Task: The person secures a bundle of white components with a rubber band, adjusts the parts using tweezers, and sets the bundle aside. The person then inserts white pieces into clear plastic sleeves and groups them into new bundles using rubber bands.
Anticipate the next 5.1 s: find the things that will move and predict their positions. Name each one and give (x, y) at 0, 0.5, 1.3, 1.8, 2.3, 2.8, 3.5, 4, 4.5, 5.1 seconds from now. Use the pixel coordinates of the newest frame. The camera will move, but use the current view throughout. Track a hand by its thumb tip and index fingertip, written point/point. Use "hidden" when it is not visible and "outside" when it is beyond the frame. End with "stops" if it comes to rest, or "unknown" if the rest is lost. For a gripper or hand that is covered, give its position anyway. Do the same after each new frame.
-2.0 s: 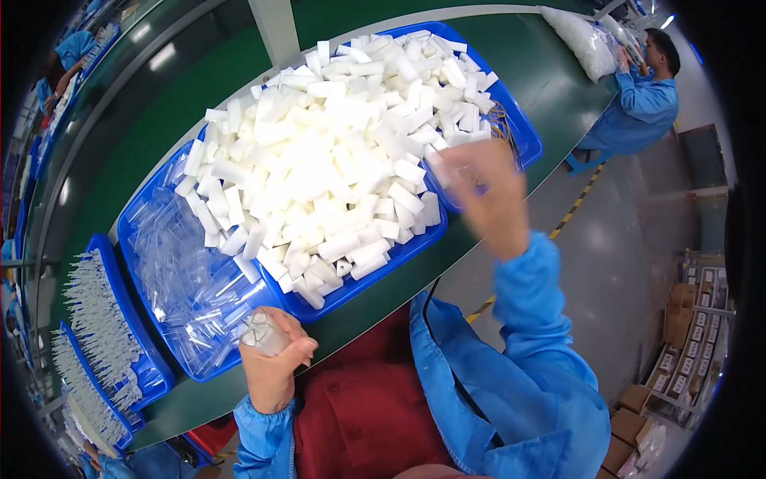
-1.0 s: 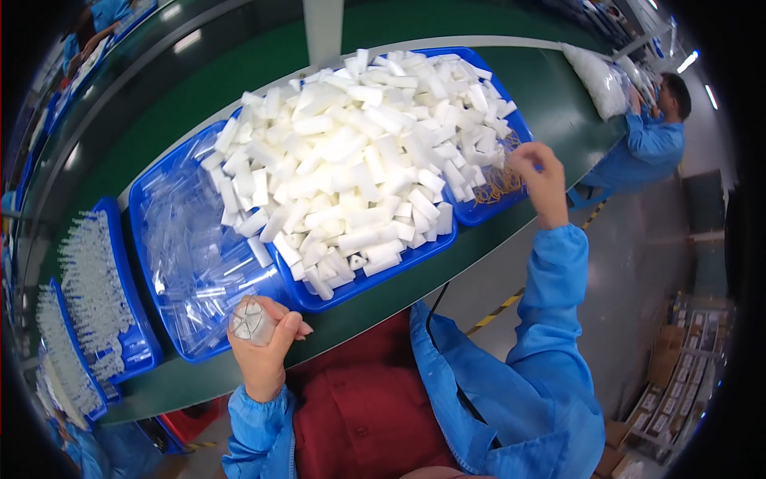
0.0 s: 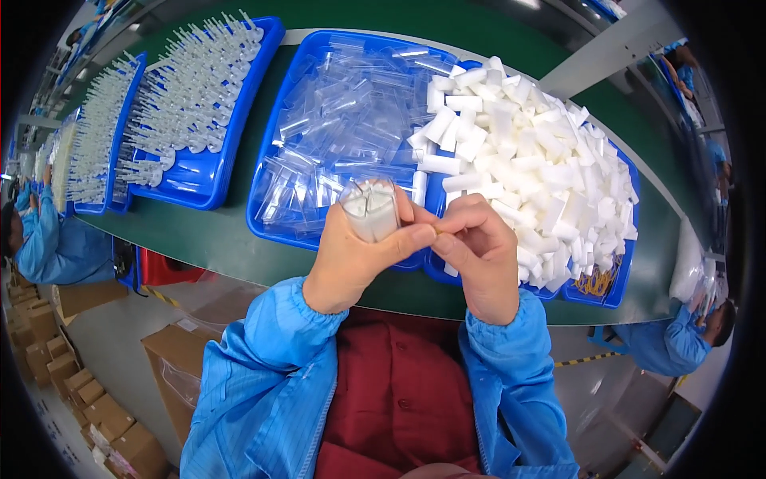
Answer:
round bundle of white pieces in clear sleeves: (371, 211) (387, 247) (302, 202) (394, 245) (403, 256) (408, 249) (418, 265) (418, 262) (420, 279) (406, 260)
yellow rubber band: (436, 228) (426, 227) (299, 232) (398, 288) (368, 320) (415, 275) (418, 269) (418, 262) (420, 288) (411, 271)
left hand: (431, 236)/(411, 218) (404, 228)/(401, 223) (357, 216)/(350, 183) (420, 245)/(397, 160) (402, 268)/(419, 265) (423, 249)/(401, 149) (403, 313)/(402, 221) (408, 305)/(408, 220) (404, 317)/(415, 234) (408, 304)/(389, 224)
right hand: (436, 242)/(443, 225) (494, 245)/(484, 238) (593, 224)/(571, 191) (381, 320)/(418, 194) (392, 332)/(369, 313) (395, 295)/(414, 204) (426, 315)/(438, 222) (427, 306)/(432, 224) (430, 320)/(432, 232) (424, 314)/(417, 226)

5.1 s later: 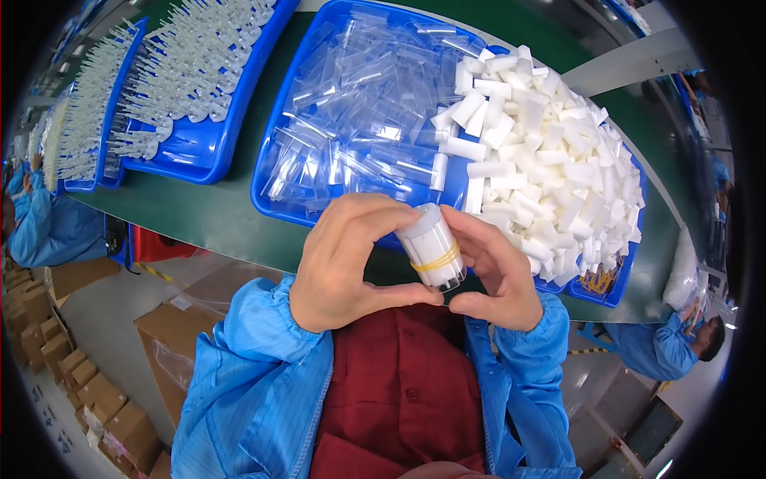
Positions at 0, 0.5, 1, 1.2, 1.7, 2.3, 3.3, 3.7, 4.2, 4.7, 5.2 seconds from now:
round bundle of white pieces in clear sleeves: (432, 248) (371, 242) (390, 241) (429, 247) (417, 239) (413, 233) (400, 198) (222, 169) (387, 191) (429, 246) (426, 251)
yellow rubber band: (437, 260) (360, 258) (383, 259) (420, 259) (406, 246) (404, 237) (390, 222) (244, 206) (378, 219) (418, 258) (416, 259)
black tweezers: hidden hidden hidden hidden hidden (640, 263) (459, 209) (357, 143) (461, 216) (469, 247) (471, 260)
yellow rubber band: hidden hidden hidden hidden hidden hidden (472, 241) (448, 230) (437, 227) (426, 224) (415, 221)
left hand: (429, 294)/(421, 210) (404, 262)/(429, 203) (436, 256)/(470, 202) (447, 254)/(479, 199) (430, 255)/(453, 195) (440, 259)/(449, 197) (456, 219)/(434, 168) (316, 147)/(250, 102) (433, 208)/(425, 150) (448, 266)/(447, 227) (445, 276)/(447, 239)
right hand: (446, 305)/(444, 213) (585, 241)/(590, 215) (609, 275)/(612, 277) (618, 284)/(620, 283) (621, 279)/(622, 276) (651, 263)/(650, 252) (481, 226)/(464, 197) (472, 213)/(458, 176) (452, 223)/(451, 196) (484, 252)/(482, 248) (488, 261)/(489, 257)

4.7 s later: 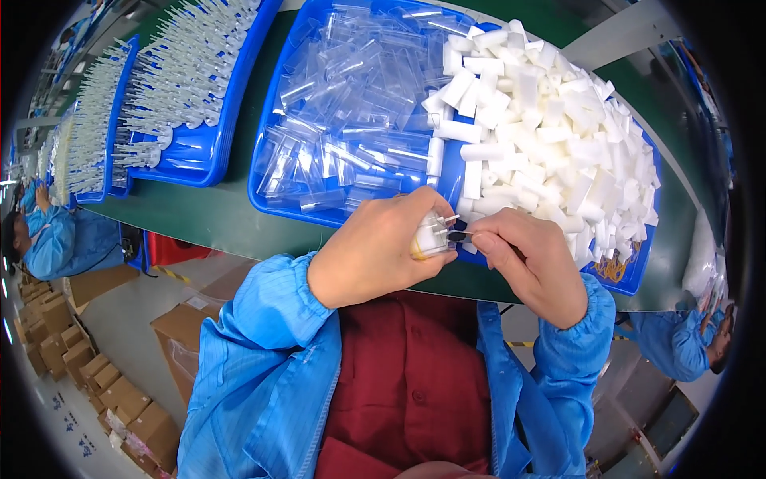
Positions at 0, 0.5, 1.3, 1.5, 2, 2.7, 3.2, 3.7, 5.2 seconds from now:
round bundle of white pieces in clear sleeves: (431, 236) (431, 244) (432, 236) (423, 230) (420, 214) outside (160, 8) stops
yellow rubber band: (419, 249) (417, 251) (414, 241) (401, 235) (406, 221) (385, 28) outside stops
black tweezers: (464, 236) (467, 250) (449, 244) (460, 230) (645, 197) hidden hidden hidden hidden
blue tray of white pronged holders: (197, 86) (197, 86) (197, 86) (197, 86) (197, 86) (197, 86) (197, 86) (197, 86) (194, 106)
left hand: (446, 257)/(443, 216) (443, 267)/(444, 229) (450, 260)/(444, 224) (446, 257)/(439, 221) (448, 245)/(452, 204) outside (222, 43)/(221, 34) (363, 214)/(299, 129) (259, 186)/(243, 168)
right hand: (480, 240)/(479, 236) (485, 251)/(487, 246) (466, 251)/(482, 249) (484, 235)/(501, 234) (646, 223)/(644, 202) (635, 264)/(637, 265) (670, 251)/(675, 243) (393, 25)/(411, 4) (386, 1)/outside

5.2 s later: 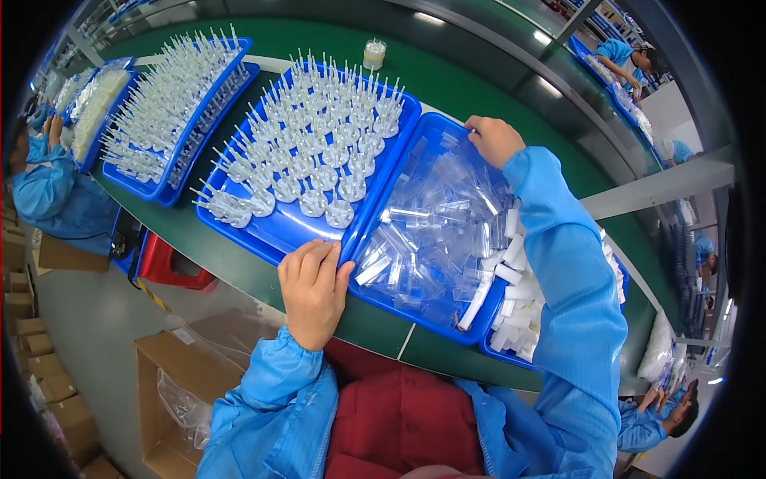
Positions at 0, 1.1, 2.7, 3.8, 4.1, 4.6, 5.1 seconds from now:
blue tray of white pronged holders: (311, 162) (340, 162) stops
white pronged plastic holder: hidden (355, 260) (481, 332) (485, 336) (493, 341) (487, 341) (485, 341)
white foam wedge: hidden hidden (504, 331) (499, 331) (505, 342) (496, 345) (492, 353)
white foam wedge: hidden hidden hidden (562, 284) (534, 304) (526, 324) (522, 345)
left hand: (346, 264)/(339, 244) (360, 286)/(356, 269) (466, 347)/(485, 341) (467, 347)/(492, 338) (474, 359)/(498, 350) (467, 356)/(485, 346) (467, 353)/(476, 337)
right hand: (473, 133)/(468, 127) (468, 304)/(466, 283) (520, 324)/(512, 315) (570, 280)/(573, 268) (549, 298)/(537, 288) (543, 314)/(539, 301) (532, 342)/(540, 336)

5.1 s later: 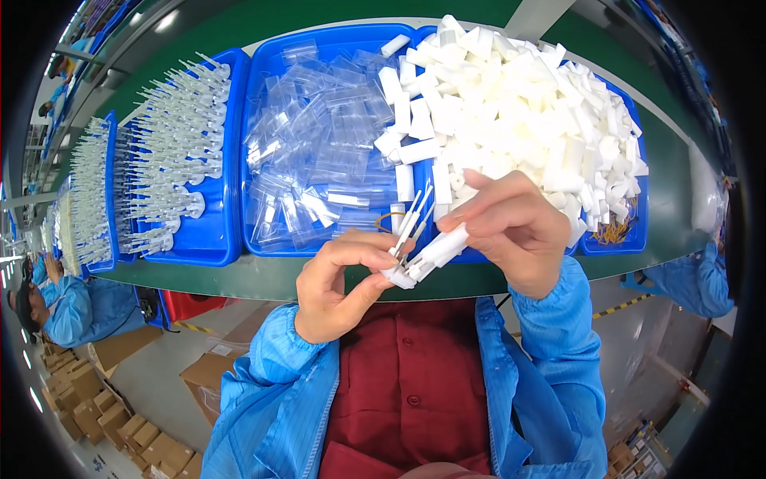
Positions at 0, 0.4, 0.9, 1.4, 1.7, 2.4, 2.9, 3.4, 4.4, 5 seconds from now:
white pronged plastic holder: (407, 254) (406, 255) (411, 257) (415, 222) (414, 218) (448, 247) (424, 248) (372, 228) (412, 248) (406, 251)
white foam wedge: (425, 266) (417, 263) (418, 239) (418, 215) (420, 208) hidden hidden hidden hidden hidden
white foam wedge: (446, 245) (431, 255) (423, 269) (431, 218) (432, 212) (464, 243) hidden hidden hidden hidden
white foam wedge: hidden hidden hidden hidden hidden (508, 173) (439, 261) (388, 218) hidden hidden
white foam wedge: hidden hidden hidden hidden hidden hidden hidden hidden (439, 216) (424, 243)
left hand: (391, 277)/(383, 254) (396, 277)/(386, 257) (401, 279)/(395, 257) (406, 250)/(409, 221) (409, 246)/(414, 212) (416, 271)/(446, 253) (411, 267)/(409, 247) (375, 255)/(374, 242) (398, 282)/(419, 272) (398, 271)/(396, 257)
right hand: (468, 235)/(470, 222) (450, 249)/(446, 232) (454, 261)/(437, 251) (538, 208)/(528, 179) (504, 200)/(494, 183) (532, 158)/(499, 139) (457, 253)/(432, 232) (462, 195)/(437, 182) (456, 216)/(431, 184) (455, 239)/(432, 207)

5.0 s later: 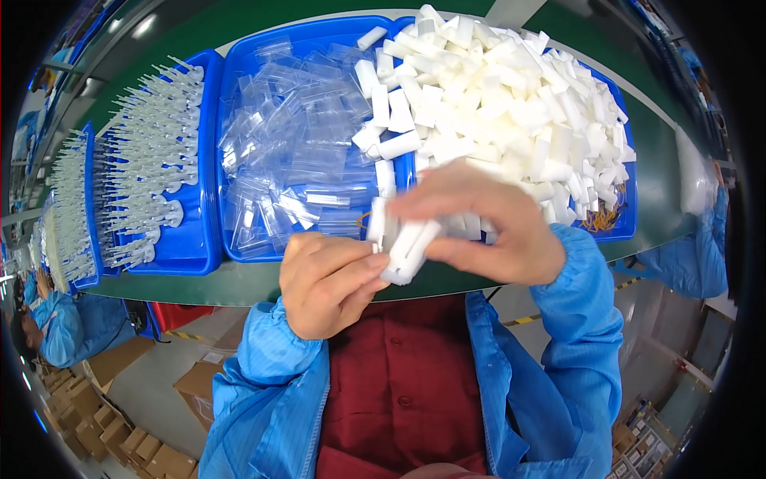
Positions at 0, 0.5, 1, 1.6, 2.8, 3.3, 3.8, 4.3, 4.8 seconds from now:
white pronged plastic holder: (391, 251) (364, 227) (403, 253) (391, 245) (313, 246) (344, 245) (354, 249) (360, 249) (363, 246)
white foam wedge: (409, 243) (381, 213) hidden hidden hidden hidden hidden hidden hidden
white foam wedge: hidden hidden (442, 196) (402, 245) hidden hidden hidden hidden hidden
clear plastic sleeve: hidden hidden hidden hidden (352, 160) (390, 217) (391, 227) (403, 234) (378, 253)
left hand: (384, 271)/(380, 258) (365, 252)/(370, 238) (396, 291)/(418, 276) (384, 277)/(400, 264) (331, 260)/(309, 240) (363, 262)/(344, 238) (368, 265)/(353, 238) (371, 272)/(370, 244) (355, 285)/(340, 250)
right hand: (441, 237)/(417, 205) (463, 239)/(448, 225) (441, 180)/(446, 168) (406, 238)/(410, 231) (373, 165)/(356, 127) (398, 227)/(397, 178) (399, 235)/(410, 199) (405, 242)/(413, 208) (407, 250)/(411, 211)

